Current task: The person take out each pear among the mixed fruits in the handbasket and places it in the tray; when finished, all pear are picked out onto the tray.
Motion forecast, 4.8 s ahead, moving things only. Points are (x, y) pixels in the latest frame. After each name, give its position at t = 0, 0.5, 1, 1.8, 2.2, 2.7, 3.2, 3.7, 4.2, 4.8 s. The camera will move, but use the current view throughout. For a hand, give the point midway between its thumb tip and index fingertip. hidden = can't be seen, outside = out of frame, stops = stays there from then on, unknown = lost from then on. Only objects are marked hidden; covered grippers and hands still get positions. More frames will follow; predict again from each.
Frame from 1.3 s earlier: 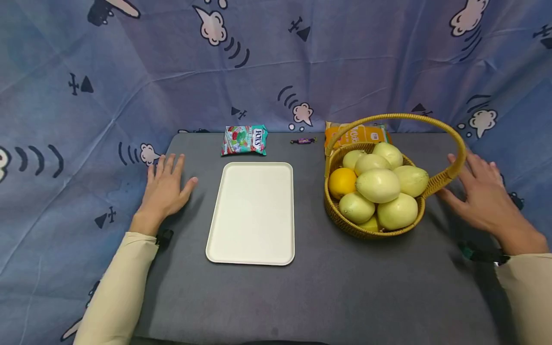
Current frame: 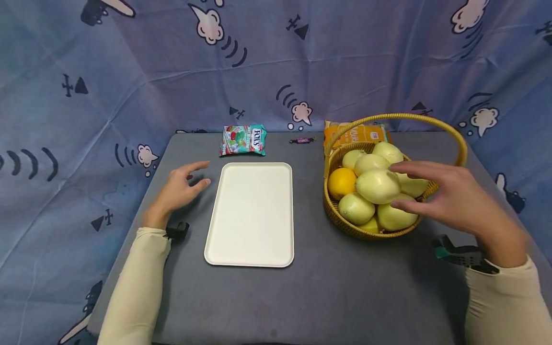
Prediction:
pale green pear: (378, 186) (376, 186) (376, 187) (365, 182) (331, 166) (284, 156) (245, 157) (240, 164) (238, 168) (237, 170)
left hand: (219, 172) (233, 173) stops
right hand: (400, 189) (380, 185) (378, 187) (370, 183) (337, 166) (292, 154) (254, 155) (248, 162) (246, 166) (251, 167)

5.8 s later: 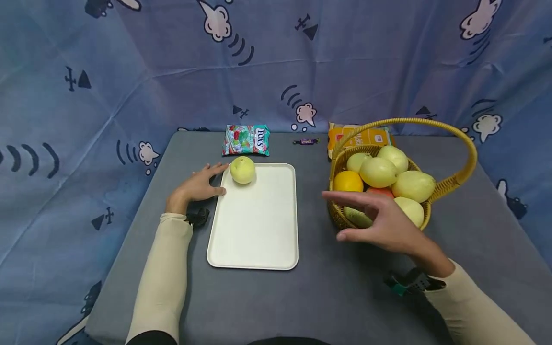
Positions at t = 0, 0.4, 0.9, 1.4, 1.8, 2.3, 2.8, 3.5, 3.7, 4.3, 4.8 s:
pale green pear: (358, 216) (358, 216) (358, 216) (360, 212) (350, 199) (318, 174) (283, 155) (268, 151) (269, 156) (269, 167) (268, 168)
right hand: (340, 214) (376, 216) (371, 216) (368, 214) (361, 198) (332, 172) (295, 152) (280, 146) (280, 152) (279, 163) (278, 161)

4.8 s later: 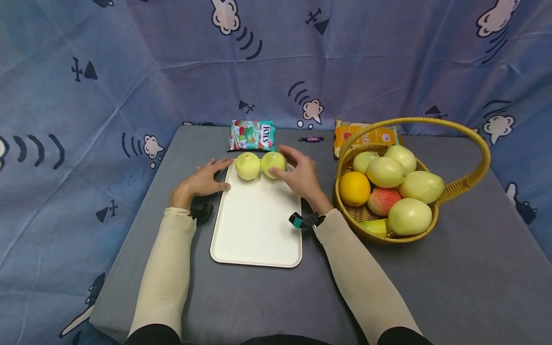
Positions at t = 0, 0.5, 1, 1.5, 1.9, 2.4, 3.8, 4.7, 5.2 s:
pale green pear: (410, 217) (410, 217) (410, 217) (410, 217) (410, 217) (407, 217) (284, 187) (244, 187) (244, 188)
right hand: (284, 158) (280, 154) (336, 189) (397, 216) (412, 221) (410, 219) (297, 185) (256, 184) (255, 185)

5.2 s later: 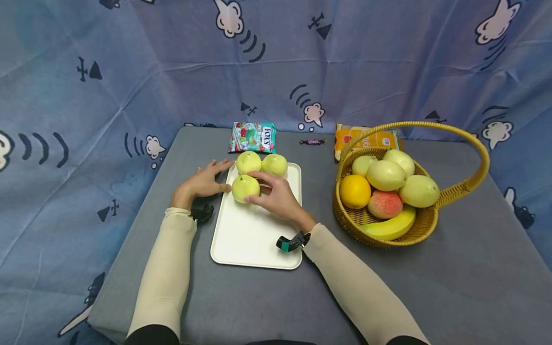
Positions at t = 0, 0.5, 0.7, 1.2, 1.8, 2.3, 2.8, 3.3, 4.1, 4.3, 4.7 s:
pale green pear: (386, 175) (386, 175) (386, 175) (386, 175) (386, 175) (385, 175) (376, 171) (371, 170) (339, 183) (320, 185) (290, 187)
right hand: (256, 187) (257, 185) (262, 187) (322, 196) (400, 181) (392, 176) (383, 168) (376, 169) (347, 181) (326, 183) (296, 187)

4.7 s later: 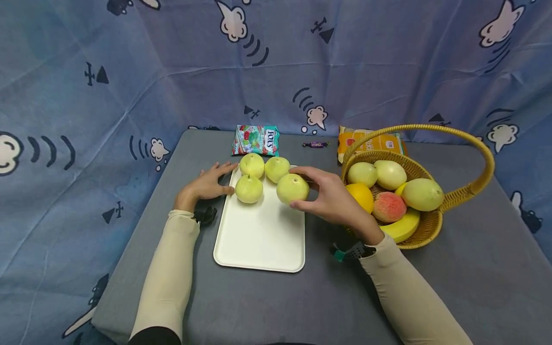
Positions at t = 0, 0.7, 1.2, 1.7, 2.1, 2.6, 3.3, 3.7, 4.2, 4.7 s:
pale green pear: (292, 190) (277, 195) stops
pale green pear: (423, 195) (423, 195) (423, 195) (423, 195) (423, 195) (423, 195) (417, 192) (411, 186) (397, 181) (347, 191)
right hand: (298, 189) (283, 193) (282, 190) (289, 193) (347, 193) (417, 194) (421, 193) (413, 183) (401, 179) (352, 192)

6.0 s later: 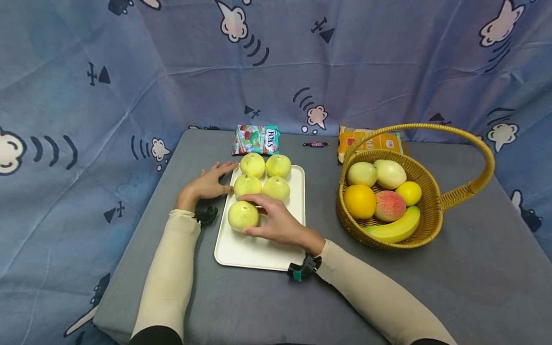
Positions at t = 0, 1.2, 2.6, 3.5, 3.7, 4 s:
right hand: (250, 216) (267, 216) (395, 165) (392, 170) (395, 166) (390, 168)

